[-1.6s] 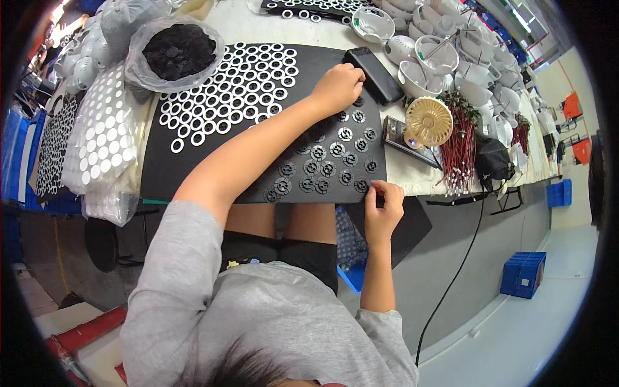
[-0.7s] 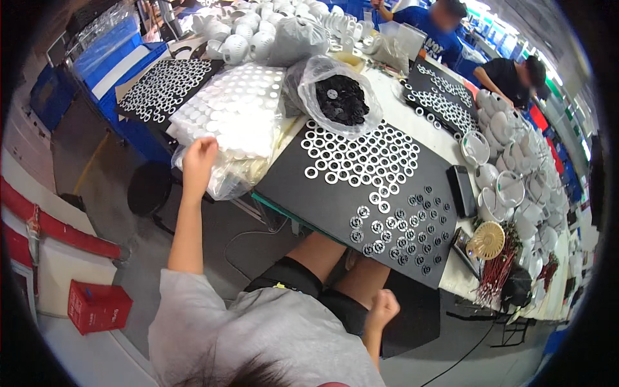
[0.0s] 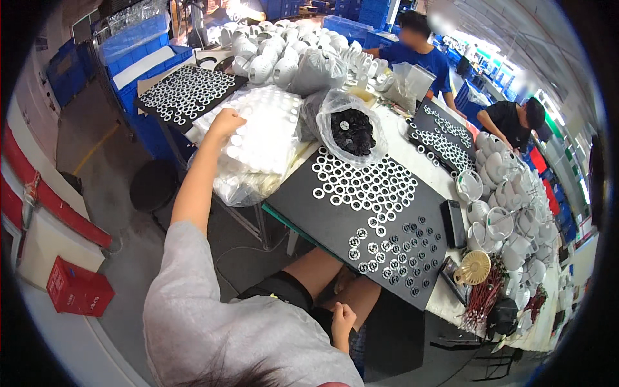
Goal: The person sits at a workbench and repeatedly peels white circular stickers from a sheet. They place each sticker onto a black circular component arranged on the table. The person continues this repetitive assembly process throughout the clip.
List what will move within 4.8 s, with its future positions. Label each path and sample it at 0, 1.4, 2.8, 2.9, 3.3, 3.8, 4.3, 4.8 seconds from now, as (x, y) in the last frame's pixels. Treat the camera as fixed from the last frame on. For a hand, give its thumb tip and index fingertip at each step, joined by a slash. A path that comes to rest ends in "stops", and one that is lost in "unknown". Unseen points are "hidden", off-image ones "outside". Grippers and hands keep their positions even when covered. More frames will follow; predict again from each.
clear sheet of white round stickers: (263, 131) (264, 267) (292, 295) (294, 294) (296, 301) (297, 301) (304, 301) (304, 293)
left hand: (246, 121)/(238, 123) (255, 277)/(268, 238) (314, 286)/(308, 286) (316, 285)/(311, 285) (319, 295)/(312, 296) (319, 289)/(313, 293) (323, 286)/(315, 292) (323, 278)/(314, 283)
right hand: (337, 303)/(332, 312) (275, 270)/(273, 245) (321, 291)/(322, 282) (323, 289)/(325, 281) (323, 295)/(328, 291) (325, 294)/(329, 291) (330, 301)/(336, 297) (419, 295)/(420, 297)

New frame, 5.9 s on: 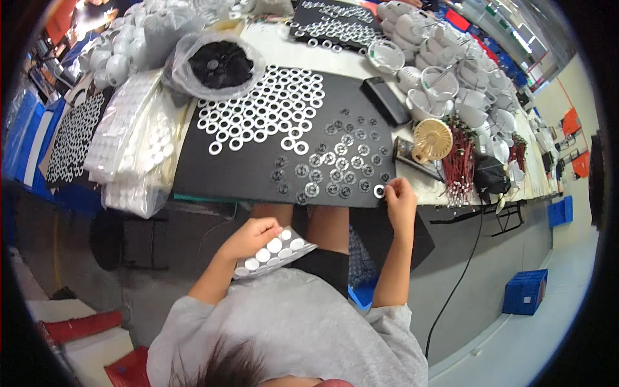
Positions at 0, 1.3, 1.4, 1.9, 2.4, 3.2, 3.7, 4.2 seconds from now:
clear sheet of white round stickers: (273, 253) (279, 265) (279, 266) (275, 267) (279, 260) (276, 259) (277, 259) hidden
white ring sticker: hidden hidden hidden hidden (310, 241) (347, 191) (351, 188) (352, 185)
left hand: (281, 229)/(277, 238) (301, 238)/(301, 244) (301, 239)/(300, 245) (299, 240)/(294, 248) (291, 226)/(290, 237) (283, 226)/(281, 236) (284, 228)/(282, 238) unknown
right hand: (388, 187)/(389, 186) (309, 252)/(310, 244) (308, 252)/(309, 245) (308, 250)/(308, 246) (320, 244)/(326, 239) (355, 188)/(359, 189) (357, 183)/(362, 185) (360, 181)/(364, 181)

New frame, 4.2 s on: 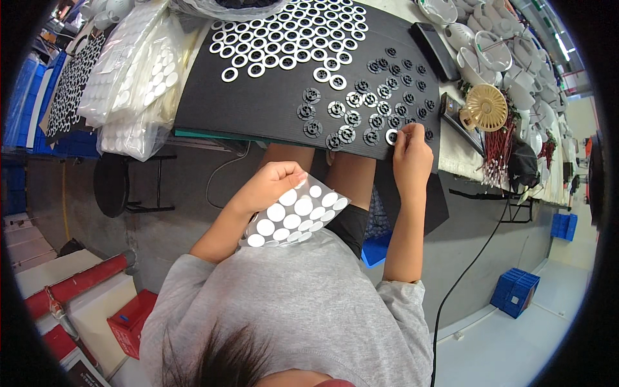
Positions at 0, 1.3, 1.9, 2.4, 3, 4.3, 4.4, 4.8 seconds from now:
white ring sticker: hidden hidden hidden (338, 195) (411, 138) (407, 136) stops
right hand: (400, 133)/(404, 134) (328, 205)/(329, 194) (324, 208)/(325, 200) (348, 201)/(355, 195) (416, 140)/(422, 141) (399, 152)/(402, 146) (400, 151)/(404, 145) (395, 148)/(399, 137)

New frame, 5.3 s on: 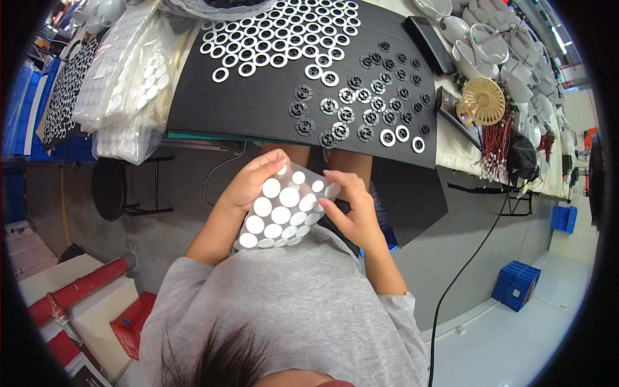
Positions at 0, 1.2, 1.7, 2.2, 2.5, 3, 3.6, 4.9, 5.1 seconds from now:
white ring sticker: hidden hidden hidden (348, 188) (429, 141) (426, 129) stops
left hand: (284, 159)/(288, 168) (289, 174)/(312, 172) (290, 166)/(312, 164) (281, 162)/(301, 156) (274, 161)/(294, 154) (276, 160)/(295, 156) (278, 160)/(298, 154) (285, 166)/(306, 159) (287, 167)/(305, 162)
right hand: (323, 203)/(329, 175) (332, 204)/(330, 192) (336, 193)/(337, 189) (360, 191)/(367, 185) (435, 142)/(435, 143) (433, 128)/(433, 128) (437, 137)/(438, 134) (321, 207)/(329, 189) (319, 207)/(327, 191)

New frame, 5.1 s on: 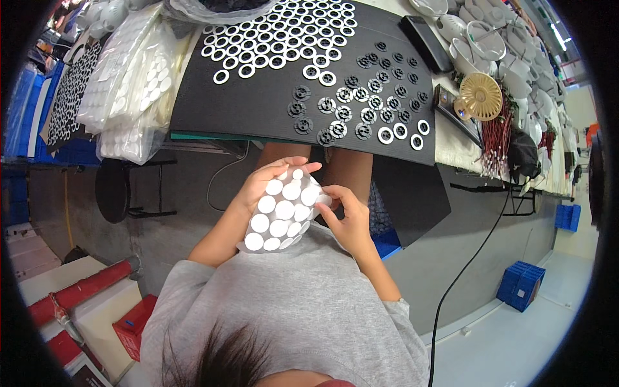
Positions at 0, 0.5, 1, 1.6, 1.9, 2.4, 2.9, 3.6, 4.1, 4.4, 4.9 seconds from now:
white ring sticker: hidden hidden hidden hidden hidden hidden hidden hidden hidden (331, 192) (364, 130)
left hand: (286, 167)/(305, 162) (286, 167)/(305, 162) (287, 166)/(304, 161) (287, 166)/(305, 162) (283, 165)/(301, 161) (282, 166)/(300, 162) (282, 161)/(299, 156) (298, 179)/(302, 162) (300, 181)/(304, 166) (281, 170)/(286, 158) (274, 169)/(280, 156)
right hand: (319, 205)/(327, 190) (325, 201)/(332, 197) (329, 197)/(333, 195) (330, 197)/(333, 192) (325, 199)/(330, 194) (322, 200)/(328, 195) (320, 199)/(329, 187) (315, 200)/(319, 190) (319, 202)/(326, 198) (343, 190)/(349, 186) (372, 125)/(377, 127)

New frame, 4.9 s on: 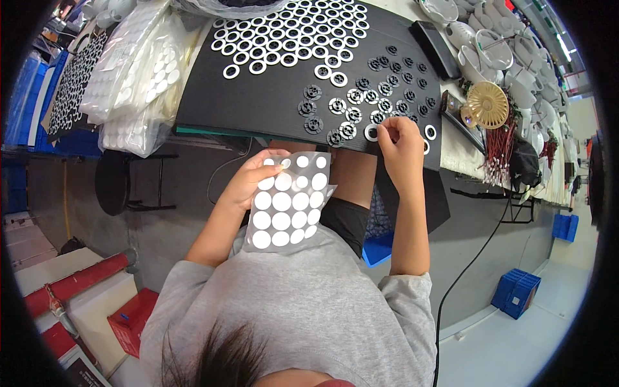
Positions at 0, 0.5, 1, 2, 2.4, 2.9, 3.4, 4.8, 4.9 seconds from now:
clear sheet of white round stickers: (289, 202) (291, 203) (293, 205) (294, 198) (294, 201) (294, 202) (295, 203) (310, 202) (308, 201)
left hand: (280, 167)/(287, 154) (282, 168)/(289, 155) (285, 169)/(294, 158) (294, 168)/(291, 169) (294, 180)/(289, 181) (294, 178)/(289, 178) (298, 177)/(292, 178) (322, 172)/(332, 138) (320, 170)/(328, 136)
right hand: (380, 128)/(385, 130) (383, 131)/(386, 131) (378, 144)/(381, 135) (302, 192)/(310, 180) (302, 197)/(309, 189) (302, 196)/(309, 190) (306, 198)/(313, 194) (354, 126)/(359, 124) (356, 127)/(360, 123)

